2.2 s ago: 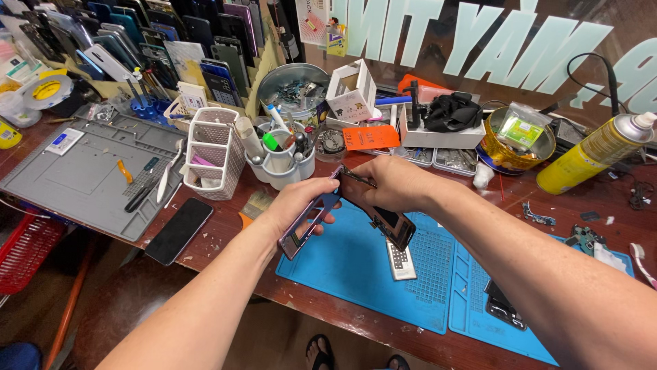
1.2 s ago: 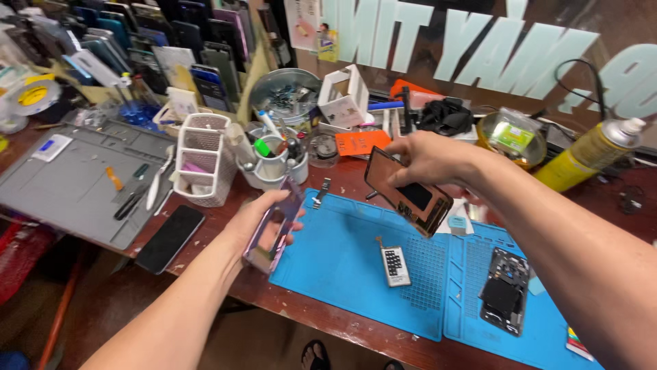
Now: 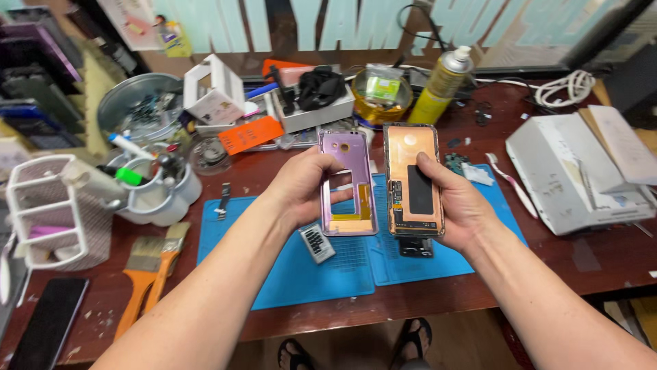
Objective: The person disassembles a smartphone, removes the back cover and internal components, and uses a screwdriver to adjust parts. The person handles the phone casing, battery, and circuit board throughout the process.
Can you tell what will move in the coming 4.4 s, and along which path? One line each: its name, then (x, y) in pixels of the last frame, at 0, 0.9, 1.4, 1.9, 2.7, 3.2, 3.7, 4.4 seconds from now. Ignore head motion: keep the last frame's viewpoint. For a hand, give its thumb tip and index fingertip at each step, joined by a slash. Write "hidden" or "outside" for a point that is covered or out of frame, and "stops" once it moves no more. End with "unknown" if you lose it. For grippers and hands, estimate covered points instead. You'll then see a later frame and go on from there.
purple phone frame: (347, 183) (626, 131) outside outside (654, 107) (527, 146) (546, 171) outside
copper-backed phone screen: (414, 180) outside outside outside outside outside (647, 147) outside
translucent silicone sheet: (626, 144) (626, 144) (626, 144) outside outside outside outside outside
left hand: (341, 163)/(346, 150) (536, 126)/(531, 131) (568, 117)/(563, 121) (601, 112)/(594, 113) (554, 105)/(546, 110) (466, 143)/(463, 142) (486, 171)/(475, 165) (625, 168)/(585, 162)
right hand: (423, 155)/(400, 159) outside outside outside outside outside outside outside

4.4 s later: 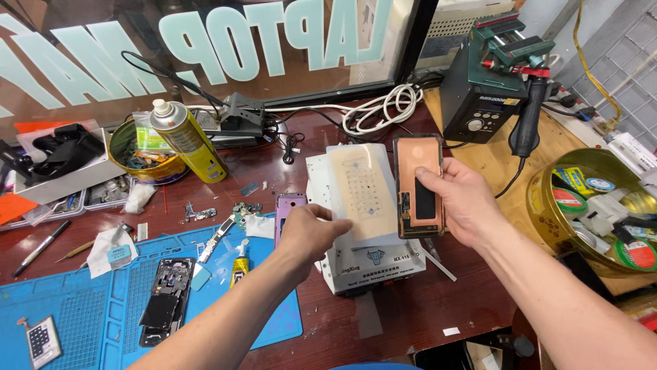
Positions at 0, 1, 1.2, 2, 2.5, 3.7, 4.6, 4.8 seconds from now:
copper-backed phone screen: (420, 186) (397, 163) (404, 164) (387, 170) (386, 204) (391, 198) stops
translucent silicone sheet: (362, 193) (381, 235) stops
left hand: (348, 223)/(324, 213) (365, 140)/(370, 135) (375, 138)/(379, 134) (366, 145)/(352, 142) (366, 99)/(370, 117) (484, 149)/(521, 161) (442, 136)/(443, 140) (455, 106)/(487, 126)
right hand: (420, 170)/(418, 164) (472, 173)/(471, 155) (459, 178)/(467, 171) (403, 183)/(394, 179) (401, 192)/(402, 196) (569, 167)/(557, 175) (509, 160)/(518, 141) (454, 156)/(453, 137)

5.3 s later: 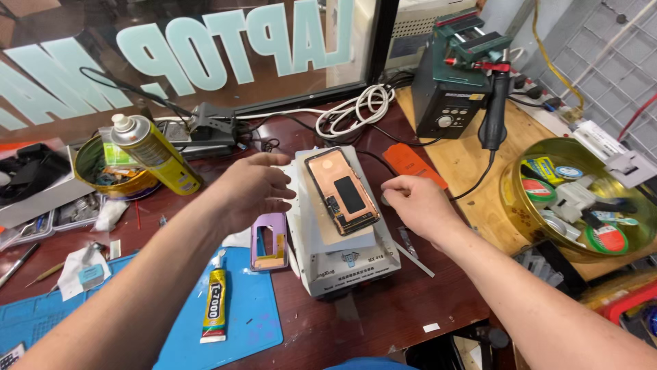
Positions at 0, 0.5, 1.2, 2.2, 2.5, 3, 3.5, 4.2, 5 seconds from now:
copper-backed phone screen: (342, 191) (339, 185) (350, 160) (340, 152) (352, 170) (332, 188) (335, 176) (358, 171) (359, 143)
translucent silicone sheet: (340, 218) (338, 207) (330, 188) (340, 196) stops
left hand: (283, 182)/(287, 164) (326, 210)/(321, 203) (325, 211)/(324, 197) (324, 171)/(324, 158) (334, 188)/(334, 177) (311, 149)/(315, 135) (308, 150)/(300, 124) (323, 192)/(326, 188) (338, 180)/(339, 176)
right hand: (391, 193)/(385, 188) (373, 194)/(370, 193) (389, 173)/(388, 171) (388, 167)/(385, 165) (378, 136)/(382, 129) (361, 156)/(364, 152) (361, 159)/(365, 158) (390, 142)/(393, 145) (380, 180)/(381, 170)

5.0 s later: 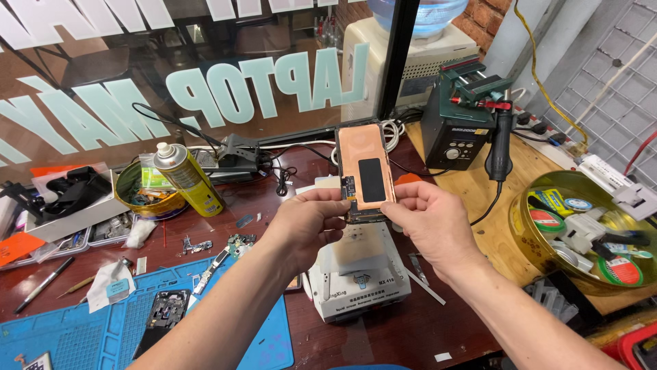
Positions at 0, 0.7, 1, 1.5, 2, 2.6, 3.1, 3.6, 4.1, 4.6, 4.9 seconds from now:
purple phone frame: (265, 236) (265, 236) (265, 236) (265, 236) (265, 236) (285, 247) (291, 194) (333, 184) (351, 186) (357, 209) (361, 207)
copper-backed phone screen: (365, 172) (311, 206) (197, 246) (69, 316) (88, 317) stops
translucent silicone sheet: (358, 245) (358, 245) (358, 245) (358, 245) (358, 245) (358, 245) (358, 245) (358, 245) (358, 245) (358, 245) (353, 231)
left hand: (347, 204)/(347, 201) (300, 236)/(296, 231) (181, 287)/(182, 280) (41, 352)/(44, 341) (140, 281)/(140, 274) (278, 260)/(276, 258) (265, 216)/(269, 211) (323, 207)/(324, 199) (339, 204)/(339, 198) (345, 226)/(334, 214) (342, 221)/(338, 222)
right hand: (385, 205)/(386, 196) (348, 189)/(344, 179) (252, 228)/(248, 218) (156, 266)/(163, 270) (214, 267)/(216, 256) (372, 213)/(366, 204) (353, 202)/(346, 199) (364, 194)/(359, 191) (376, 201)/(377, 198) (380, 221)/(385, 215) (381, 212)/(379, 213)

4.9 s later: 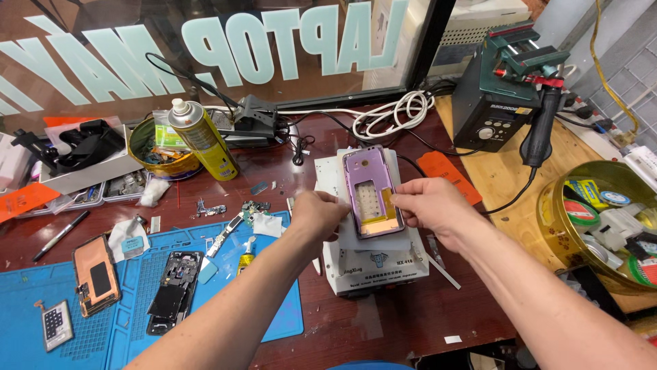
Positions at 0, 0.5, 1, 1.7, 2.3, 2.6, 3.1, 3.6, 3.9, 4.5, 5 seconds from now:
purple phone frame: (373, 192) (441, 142) (458, 138) (369, 198) (378, 175) stops
translucent silicone sheet: (361, 216) (307, 173) (369, 189) (365, 208) (397, 184) stops
left hand: (351, 205)/(347, 205) (299, 132)/(297, 132) (352, 201)/(340, 193) (346, 227)/(338, 209) (262, 126)/(332, 127) (193, 147)/(253, 145) (115, 180)/(126, 185) (8, 235)/(27, 216) outside outside outside
right hand: (393, 198)/(392, 199) (471, 156)/(465, 159) (489, 153)/(483, 153) (392, 205)/(393, 198) (279, 187)/(261, 133) (251, 157)/(253, 133) (163, 166)/(181, 183) (48, 200)/(67, 208) outside outside outside

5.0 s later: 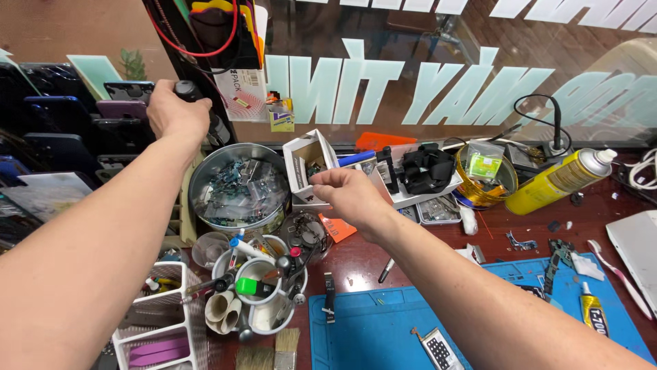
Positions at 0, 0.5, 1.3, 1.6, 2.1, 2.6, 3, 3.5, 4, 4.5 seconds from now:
black electric screwdriver tool: (201, 110) (150, 86) (588, 308) outside outside outside outside outside outside outside
left hand: (208, 106)/(184, 94) (140, 60)/(105, 65) (494, 197)/(487, 198) (594, 210)/(582, 209) outside outside outside outside outside outside
right hand: (315, 190)/(310, 183) (324, 187)/(318, 193) (532, 293)/(519, 277) (653, 293)/(619, 291) outside outside outside outside outside outside

